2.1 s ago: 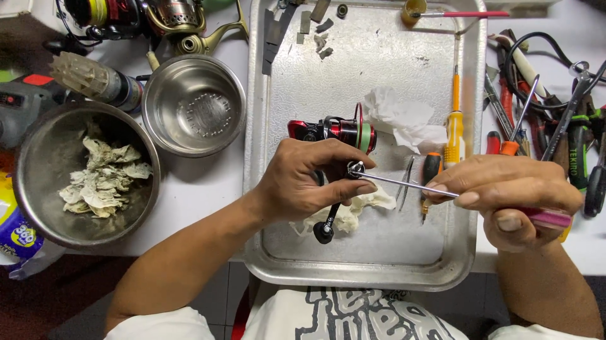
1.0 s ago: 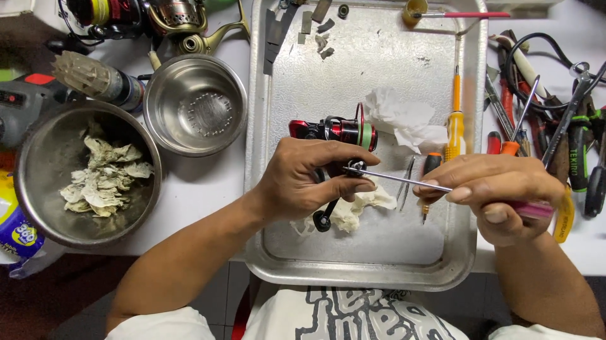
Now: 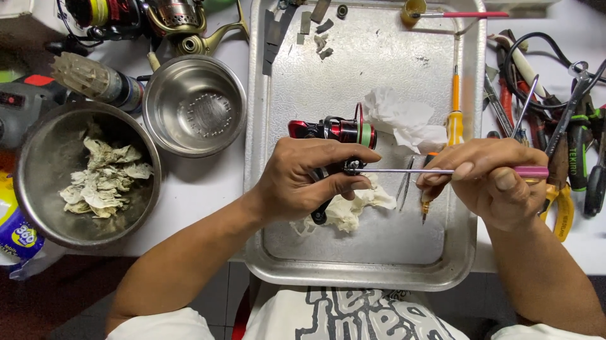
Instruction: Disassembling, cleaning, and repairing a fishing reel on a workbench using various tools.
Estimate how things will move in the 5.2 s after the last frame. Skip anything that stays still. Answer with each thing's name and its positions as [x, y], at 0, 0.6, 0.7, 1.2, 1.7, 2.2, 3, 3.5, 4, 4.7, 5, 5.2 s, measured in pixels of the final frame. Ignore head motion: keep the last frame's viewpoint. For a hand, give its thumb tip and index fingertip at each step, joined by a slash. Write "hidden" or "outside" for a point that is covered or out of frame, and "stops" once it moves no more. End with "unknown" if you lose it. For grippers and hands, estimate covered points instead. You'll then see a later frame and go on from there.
black fishing reel crank handle: [331, 194] [332, 194] [333, 196] [328, 188] [332, 201] [338, 212] [360, 207] [365, 222] [361, 228] [353, 217] [356, 214] [373, 213]
pink-handled screwdriver: [459, 172] [457, 173] [459, 171] [447, 188] [459, 166] [461, 168] [410, 192] [420, 184] [414, 186] [409, 191] [410, 186] [431, 177]
left hand: [365, 184]/[372, 157] [365, 184]/[372, 158] [367, 189]/[375, 163] [362, 170]/[366, 147] [369, 194]/[380, 171] [374, 217]/[387, 195] [385, 232]/[370, 192] [381, 219]/[373, 183] [382, 224]/[369, 190] [384, 221]/[368, 202] [389, 216]/[375, 191] [381, 200]/[383, 170]
right hand: [498, 177]/[461, 173] [495, 180]/[457, 176] [501, 175]/[459, 173] [471, 207]/[443, 188] [495, 167]/[457, 172] [505, 149]/[470, 170] [377, 207]/[391, 219] [390, 195]/[379, 210] [386, 203]/[378, 212] [381, 209]/[385, 211] [380, 200]/[383, 206] [397, 187]/[391, 188]

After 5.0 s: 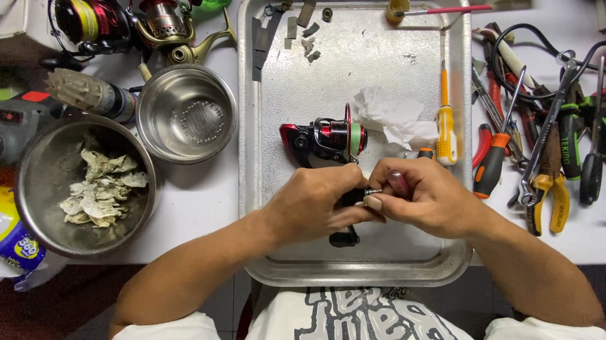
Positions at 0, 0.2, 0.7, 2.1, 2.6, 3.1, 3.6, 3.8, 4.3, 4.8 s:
black fishing reel crank handle: [347, 212] [362, 211] [367, 206] [357, 207] [358, 212] [354, 211] [349, 207] [351, 206] [353, 206] [361, 206]
pink-handled screwdriver: [399, 182] [418, 173] [420, 192] [420, 192] [422, 188] [415, 185] [406, 213] [397, 215] [457, 204] [421, 185]
left hand: [379, 213]/[364, 189] [369, 197]/[370, 168] [373, 205]/[362, 165] [364, 185]/[370, 167] [368, 196]/[372, 176] [369, 193]/[369, 176] [365, 182]/[353, 171] [366, 180]/[353, 171] [366, 184]/[365, 170] [367, 194]/[367, 172]
right hand: [370, 198]/[374, 203] [385, 184]/[379, 185] [385, 180]/[386, 172] [382, 191]/[387, 190] [393, 188]/[387, 192] [388, 179]/[382, 187] [389, 194]/[378, 164] [382, 201]/[378, 163] [439, 174]/[429, 180] [384, 191]/[391, 188]

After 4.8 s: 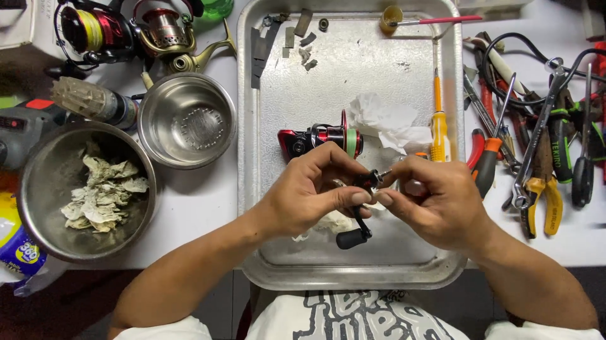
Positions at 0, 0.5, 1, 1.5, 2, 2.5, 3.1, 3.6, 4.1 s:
black fishing reel crank handle: [358, 210] [351, 209] [360, 215] [329, 194] [336, 201] [359, 208] [345, 198] [352, 205] [346, 192]
pink-handled screwdriver: [416, 189] [473, 182] [407, 183] [403, 196] [417, 181] [405, 185] [417, 178] [415, 184] [403, 194]
crumpled stained yellowish tissue: [331, 221] [331, 221] [331, 221] [340, 217] [381, 189] [382, 200] [388, 201] [385, 206] [377, 210]
left hand: [363, 198]/[363, 176] [357, 183]/[366, 159] [365, 205]/[363, 180] [349, 169]/[347, 147] [348, 177]/[352, 151] [357, 194]/[362, 179] [344, 169]/[343, 155] [355, 184]/[355, 155] [343, 171]/[344, 136]
right hand: [380, 195]/[387, 192] [436, 187]/[412, 200] [375, 197]/[398, 204] [353, 218]/[348, 180] [398, 199]/[395, 195] [379, 195]/[382, 194] [386, 188]/[386, 190] [385, 192]/[384, 195] [379, 204]/[371, 197]

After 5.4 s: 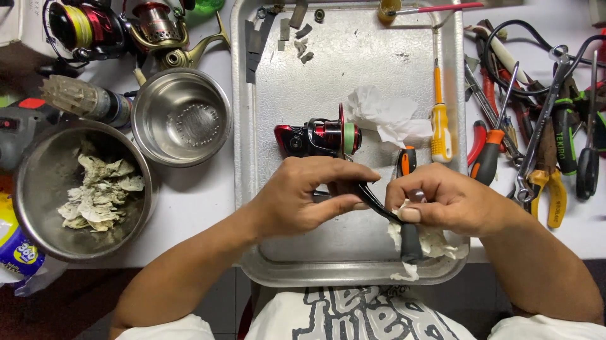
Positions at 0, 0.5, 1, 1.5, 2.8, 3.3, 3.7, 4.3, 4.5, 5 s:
black fishing reel crank handle: [379, 208] [384, 216] [386, 220] [384, 222] [368, 200] [369, 189] [364, 192] [358, 178] [362, 176] [365, 182]
pink-handled screwdriver: [417, 195] [417, 188] [407, 200] [402, 204] [426, 183] [421, 184] [423, 170] [425, 179] [432, 175] hidden
crumpled stained yellowish tissue: [421, 240] [403, 232] [390, 234] [390, 237] [382, 189] [380, 199] [378, 182] [378, 186] [382, 189] [385, 173]
left hand: [364, 208]/[375, 178] [367, 222]/[361, 205] [370, 222]/[368, 208] [372, 227]/[370, 210] [362, 210]/[352, 172] [360, 191]/[348, 174] [352, 180]/[346, 173] [352, 180]/[343, 158] [350, 178]/[346, 156] [351, 181]/[351, 157]
right hand: [399, 213]/[407, 224] [400, 207]/[393, 219] [389, 221]/[395, 229] [388, 225]/[398, 229] [387, 207]/[371, 183] [383, 200]/[380, 203] [389, 176]/[377, 177] [388, 210]/[371, 172] [399, 200]/[382, 168] [430, 162]/[391, 156]

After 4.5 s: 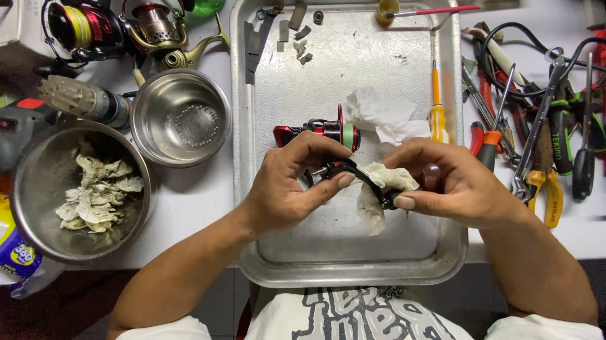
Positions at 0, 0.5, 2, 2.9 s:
black fishing reel crank handle: [362, 177] [365, 182] [369, 202] [342, 208]
pink-handled screwdriver: [431, 176] hidden [421, 177] [442, 162]
crumpled stained yellowish tissue: [382, 189] [384, 173] [377, 194] [383, 171]
left hand: [350, 178]/[346, 156] [351, 181]/[351, 158] [364, 214]/[359, 191] [360, 207]/[371, 185]
right hand: [398, 201]/[381, 169] [429, 162]/[390, 157] [381, 199]/[381, 179] [401, 183]/[392, 154]

